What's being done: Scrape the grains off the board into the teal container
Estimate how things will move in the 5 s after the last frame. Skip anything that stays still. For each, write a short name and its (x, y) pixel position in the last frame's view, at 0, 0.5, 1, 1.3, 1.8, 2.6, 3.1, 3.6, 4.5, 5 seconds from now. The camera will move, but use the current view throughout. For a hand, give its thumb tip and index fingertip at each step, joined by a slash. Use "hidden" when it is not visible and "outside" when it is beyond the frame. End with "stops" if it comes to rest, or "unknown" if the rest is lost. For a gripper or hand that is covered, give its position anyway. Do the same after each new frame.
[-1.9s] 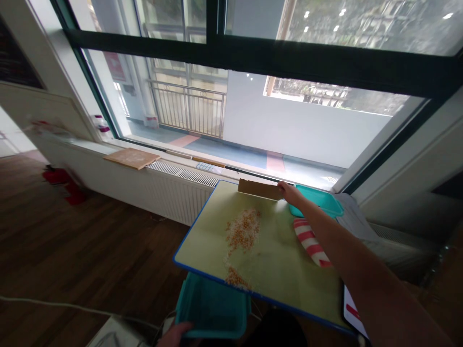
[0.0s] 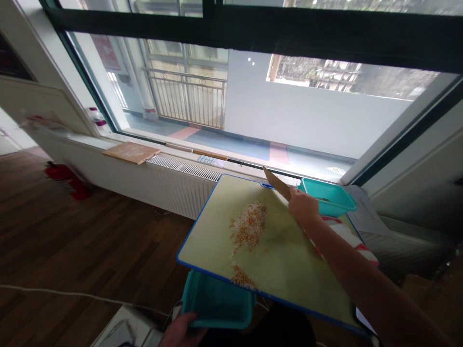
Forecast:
brown cardboard piece: (279, 185) (273, 186) (268, 186) (266, 186) (266, 185) (252, 183) (203, 207) (223, 194) (314, 277) (341, 280)
teal plastic container: (218, 301) (212, 302) (208, 300) (209, 298) (207, 299) (208, 301) (183, 277) (195, 289) (222, 316) (239, 341)
left hand: (195, 302)/(195, 293) (189, 309)/(189, 296) (188, 319)/(187, 300) (191, 318)/(189, 296) (183, 313)/(183, 298) (189, 322)/(184, 302) (161, 279)/(161, 264) unknown
right hand: (295, 195)/(290, 191) (285, 195)/(283, 190) (283, 195)/(281, 191) (280, 195)/(278, 190) (280, 195)/(278, 191) (272, 191)/(267, 185) (225, 196)/(220, 199) (252, 196)/(246, 192) (356, 317)/(354, 291) (355, 334)/(351, 323)

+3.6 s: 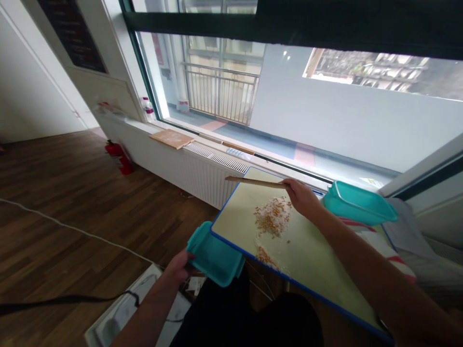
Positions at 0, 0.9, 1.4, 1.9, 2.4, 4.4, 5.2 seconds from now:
brown cardboard piece: (257, 182) (343, 269) (371, 278) (361, 280) (336, 269) (315, 295) (284, 208)
teal plastic container: (221, 260) (244, 286) (258, 309) (264, 308) (263, 293) (264, 284) (260, 281)
right hand: (285, 187)/(279, 184) (385, 310)/(386, 290) (380, 329)/(375, 322) (373, 330)/(371, 324) (356, 311)/(358, 294) outside (313, 223)/(311, 218)

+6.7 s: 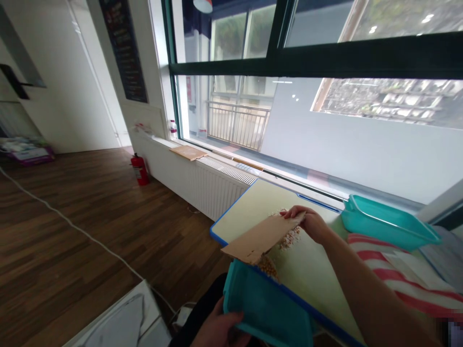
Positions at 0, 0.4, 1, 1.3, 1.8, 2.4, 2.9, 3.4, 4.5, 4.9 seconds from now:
brown cardboard piece: (260, 238) (269, 248) (273, 253) (275, 258) (281, 266) (299, 277) (329, 270) (378, 220) (341, 273) (327, 273)
teal plastic container: (266, 307) (268, 312) (278, 317) (281, 320) (290, 323) (248, 291) (275, 317) (278, 311) (271, 302) (268, 300)
pile of mixed grains: (288, 238) (289, 216) (297, 226) (300, 228) (304, 231) (310, 234) (302, 235) (302, 235) (302, 235) (288, 234)
left hand: (244, 309)/(238, 290) (246, 311)/(236, 287) (253, 316)/(246, 294) (254, 317)/(248, 293) (256, 316)/(248, 292) (264, 314)/(253, 291) (256, 308)/(248, 287) (258, 315)/(247, 293) (253, 306)/(246, 285) (251, 304)/(243, 284)
right hand: (298, 219)/(294, 216) (305, 226)/(302, 224) (304, 224)/(306, 226) (306, 224)/(307, 227) (309, 224)/(309, 228) (315, 228)/(318, 230) (335, 215)/(336, 224) (419, 278)/(421, 267) (370, 323)/(367, 309) (347, 322)/(344, 310)

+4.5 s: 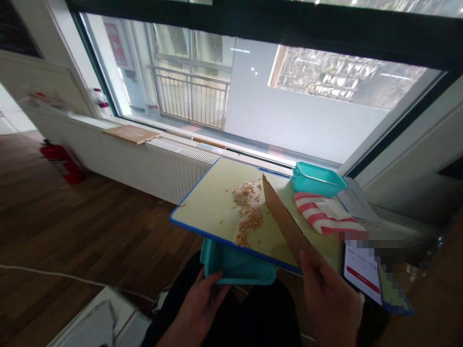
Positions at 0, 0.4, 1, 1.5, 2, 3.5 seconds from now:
brown cardboard piece: (288, 227) (277, 230) (266, 242) (255, 248) (247, 254) (315, 211)
teal plastic container: (238, 265) (236, 264) (233, 262) (224, 258) (222, 258) (220, 257)
pile of mixed grains: (250, 205) (243, 206) (237, 215) (227, 220) (225, 221) (224, 215)
left hand: (222, 274)/(215, 259) (220, 273)/(212, 259) (222, 269)/(214, 254) (217, 268)/(209, 254) (216, 269)/(207, 257) (205, 267)/(198, 254)
right hand: (305, 257)/(304, 248) (289, 263)/(289, 254) (278, 286)/(280, 272) (263, 298)/(265, 276) (253, 307)/(257, 283) (336, 233)/(344, 233)

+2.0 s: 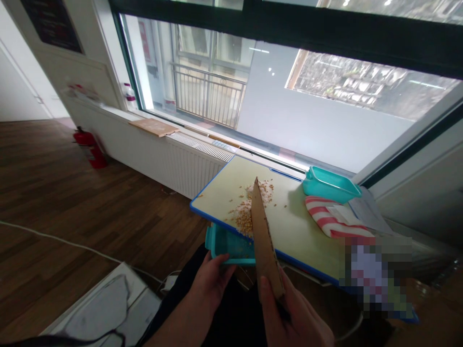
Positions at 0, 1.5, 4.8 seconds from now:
brown cardboard piece: (264, 241) (326, 214) hidden
left hand: (228, 255)/(220, 244) (219, 253)/(212, 241) (228, 258)/(221, 247)
right hand: (268, 283)/(271, 266) (346, 235)/(354, 237) unknown

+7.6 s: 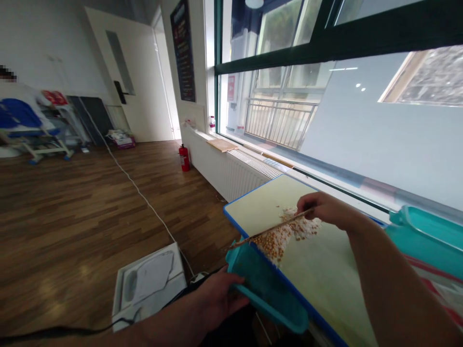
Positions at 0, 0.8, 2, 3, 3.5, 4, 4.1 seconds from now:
brown cardboard piece: (273, 228) (266, 238) (274, 248) (281, 241) (287, 199) (316, 244) (311, 244)
teal plastic container: (268, 286) (276, 295) (274, 296) (282, 309) (267, 290) (260, 287) (262, 288)
pile of mixed grains: (282, 239) (284, 240) (282, 242) (283, 238) (270, 218) stops
left hand: (242, 281)/(241, 268) (254, 289)/(251, 273) (250, 291)/(249, 278) (256, 305)/(253, 287) (244, 288)/(242, 275) (239, 288)/(238, 274) (240, 290)/(239, 276)
right hand: (310, 217)/(299, 215) (312, 222)/(304, 221) (315, 225)/(309, 226) (319, 218)/(308, 214) (339, 212)/(329, 208) (379, 291)/(357, 270) (380, 295)/(355, 273)

